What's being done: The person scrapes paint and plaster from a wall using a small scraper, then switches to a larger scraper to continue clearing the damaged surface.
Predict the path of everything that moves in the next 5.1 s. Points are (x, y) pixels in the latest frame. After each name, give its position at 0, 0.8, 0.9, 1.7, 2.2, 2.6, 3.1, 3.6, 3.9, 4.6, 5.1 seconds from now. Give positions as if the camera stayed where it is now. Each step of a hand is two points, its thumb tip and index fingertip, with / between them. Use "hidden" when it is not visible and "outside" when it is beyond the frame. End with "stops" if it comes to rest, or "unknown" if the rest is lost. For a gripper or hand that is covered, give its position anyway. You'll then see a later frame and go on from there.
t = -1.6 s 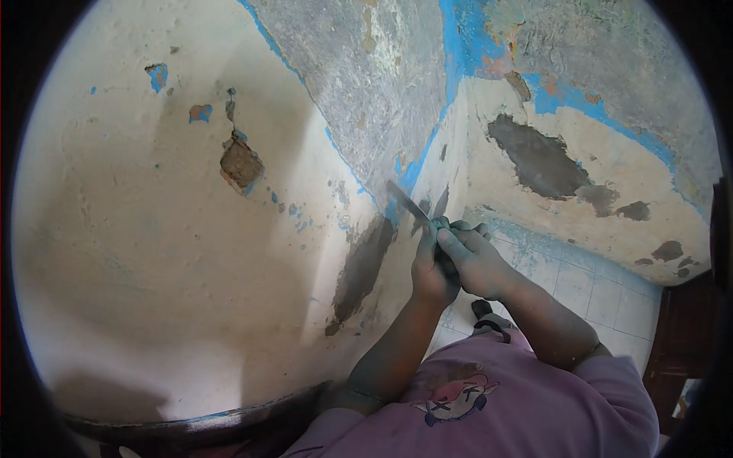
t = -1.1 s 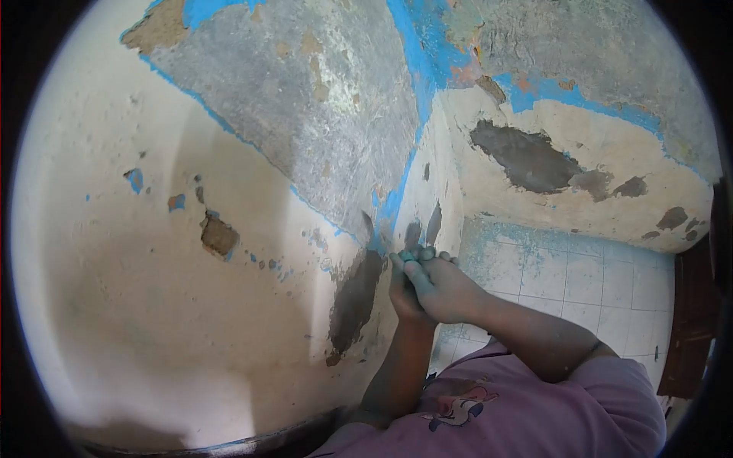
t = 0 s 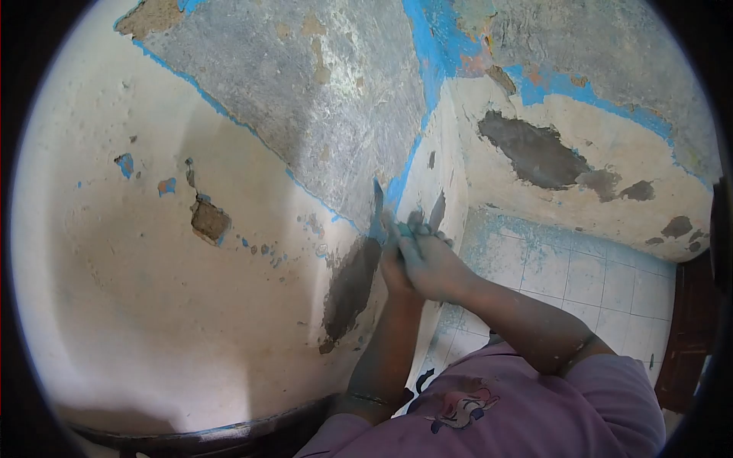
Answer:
metal scraper with green handle: (400, 228) (405, 254) (406, 258) (396, 237) (406, 241) (407, 238) (408, 242) (409, 234) (407, 224) (425, 233) (407, 209)
left hand: (390, 234)/(416, 226) (394, 255)/(418, 260) (398, 263)/(421, 270) (390, 242)/(411, 242) (395, 245)/(422, 241) (395, 240)/(417, 243) (391, 237)/(414, 239) (398, 237)/(420, 241) (392, 224)/(404, 203) (423, 224)/(441, 235) (406, 197)/(423, 209)
right hand: (405, 240)/(402, 240) (413, 274)/(413, 268) (417, 283)/(414, 279) (406, 256)/(407, 246) (415, 262)/(416, 250) (417, 267)/(413, 255) (410, 251)/(408, 246) (418, 259)/(415, 250) (416, 244)/(412, 236) (442, 250)/(433, 250) (427, 227)/(424, 243)

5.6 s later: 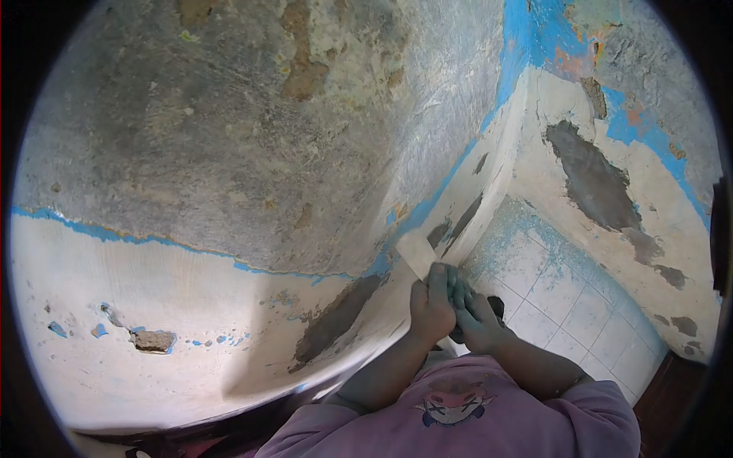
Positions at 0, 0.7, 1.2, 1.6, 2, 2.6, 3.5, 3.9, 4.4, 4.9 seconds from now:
metal scraper with green handle: (435, 273) (435, 274) (418, 248) (419, 254) (425, 263) (424, 261) (427, 241) (427, 271) (427, 253) (434, 265)
left hand: (434, 262)/(451, 281) (431, 257)/(450, 275) (420, 244)/(438, 265) (424, 248)/(441, 269) (429, 252)/(445, 274) (432, 252)/(444, 273) (431, 237)/(451, 250) (433, 262)/(450, 275) (432, 247)/(446, 265) (438, 252)/(454, 270)
right hand: (450, 298)/(442, 304) (450, 289)/(442, 293) (438, 283)/(424, 286) (437, 291)/(428, 284) (444, 293)/(436, 299) (445, 288)/(436, 300) (443, 275)/(429, 281) (444, 297)/(437, 311) (442, 284)/(433, 286) (449, 287)/(445, 293)

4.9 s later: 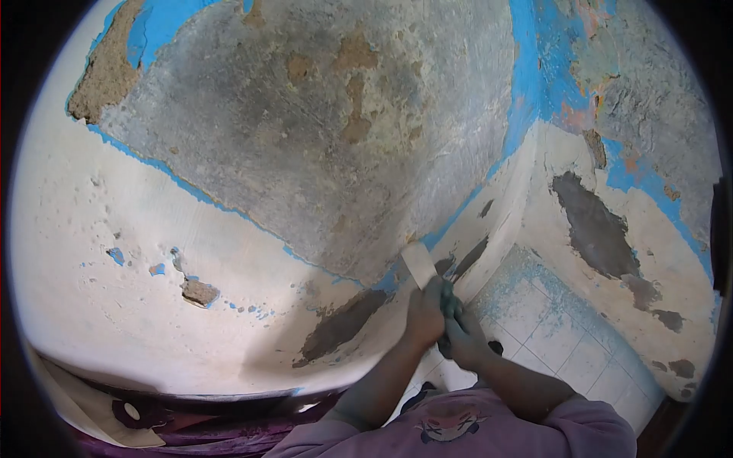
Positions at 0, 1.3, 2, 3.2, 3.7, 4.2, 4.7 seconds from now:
metal scraper with green handle: (433, 285) (433, 273) (433, 271) (445, 287) (430, 263) (450, 278) (446, 261)
left hand: (437, 274)/(449, 291) (441, 263)/(453, 279) (441, 260)/(453, 262) (450, 273)/(455, 294) (438, 253)/(444, 271) (455, 268)/(463, 284) (451, 248)/(457, 266)
right hand: (444, 305)/(440, 311) (448, 302)/(442, 306) (447, 294)/(440, 306) (457, 304)/(449, 318) (445, 282)/(440, 296) (463, 298)/(457, 311) (463, 281)/(459, 287)

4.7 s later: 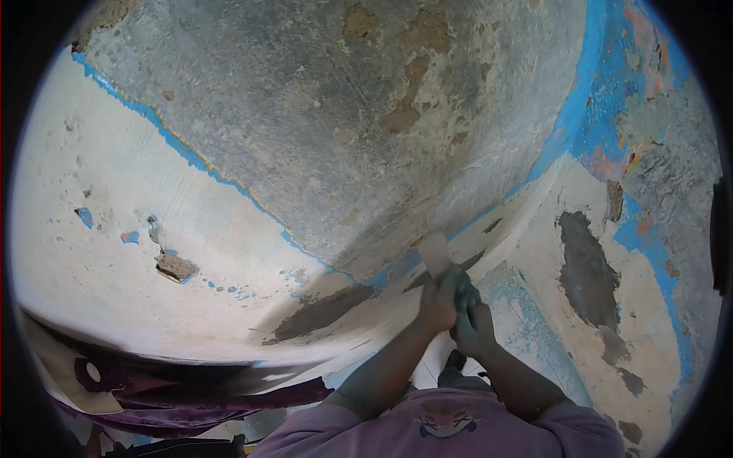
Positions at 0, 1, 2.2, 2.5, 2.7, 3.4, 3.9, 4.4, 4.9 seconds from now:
metal scraper with green handle: (446, 274) (445, 276) (460, 300) (493, 279) (539, 222) (550, 183) (555, 191) (556, 183) (548, 178)
left hand: (454, 263)/(455, 283) (454, 262)/(456, 284) (453, 308)/(465, 312) (488, 279)/(504, 280) (533, 241)/(537, 233) (563, 213)/(552, 183) (553, 221)/(540, 184) (554, 229)/(547, 197) (554, 210)/(542, 186)
right hand: (457, 298)/(450, 302) (457, 304)/(452, 310) (487, 335)/(480, 324) (503, 279)/(512, 253) (544, 224)/(549, 202) (551, 176)/(538, 163) (555, 192)/(535, 192) (557, 185)/(542, 191) (553, 171)/(540, 184)

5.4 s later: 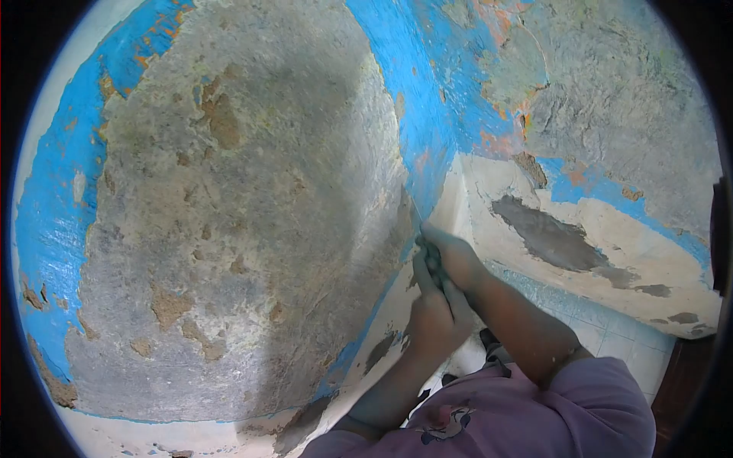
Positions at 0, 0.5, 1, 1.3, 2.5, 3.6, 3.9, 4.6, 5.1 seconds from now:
metal scraper with green handle: (421, 238) (417, 221) (426, 244) (433, 198) (288, 100) (270, 57) (279, 56) (219, 60) (254, 45)
left hand: (442, 281)/(421, 253) (435, 265)/(410, 240) (447, 285)/(426, 256) (444, 250)/(422, 219) (274, 92)/(350, 62) (267, 54)/(305, 26) (271, 42)/(302, 27) (227, 35)/(242, 31) (252, 14)/(268, 16)
right hand: (424, 222)/(417, 246) (416, 202)/(407, 225) (426, 226)/(416, 251) (429, 203)/(422, 208) (380, 171)/(309, 66) (389, 105)/(293, 27) (394, 105)/(303, 26) (316, 109)/(254, 53) (357, 112)/(266, 11)

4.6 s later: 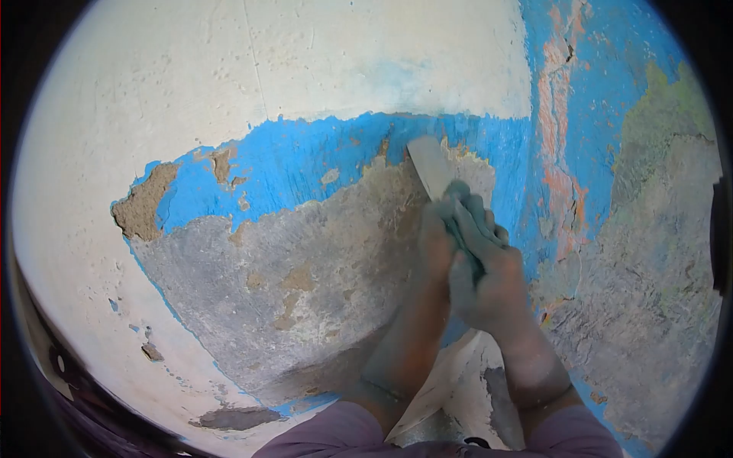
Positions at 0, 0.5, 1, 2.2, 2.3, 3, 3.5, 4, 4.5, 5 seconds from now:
metal scraper with green handle: (448, 210) (467, 223) (467, 216) (468, 218) (454, 205) (457, 212) (451, 201) (456, 202) (459, 207) (469, 216)
left hand: (461, 206)/(465, 209) (474, 205)/(476, 209) (479, 206)/(484, 210) (475, 206)/(480, 210) (463, 196)/(470, 199) (464, 198)/(477, 206) (459, 197)/(472, 200) (463, 193)/(475, 198) (467, 191)/(483, 197) (473, 202)/(487, 209)
right hand: (468, 265)/(459, 218) (484, 280)/(485, 223) (475, 272)/(482, 216) (470, 288)/(488, 217) (446, 263)/(469, 202) (463, 283)/(476, 211) (439, 261)/(460, 205) (446, 256)/(467, 206) (459, 267)/(470, 211) (473, 271)/(491, 207)

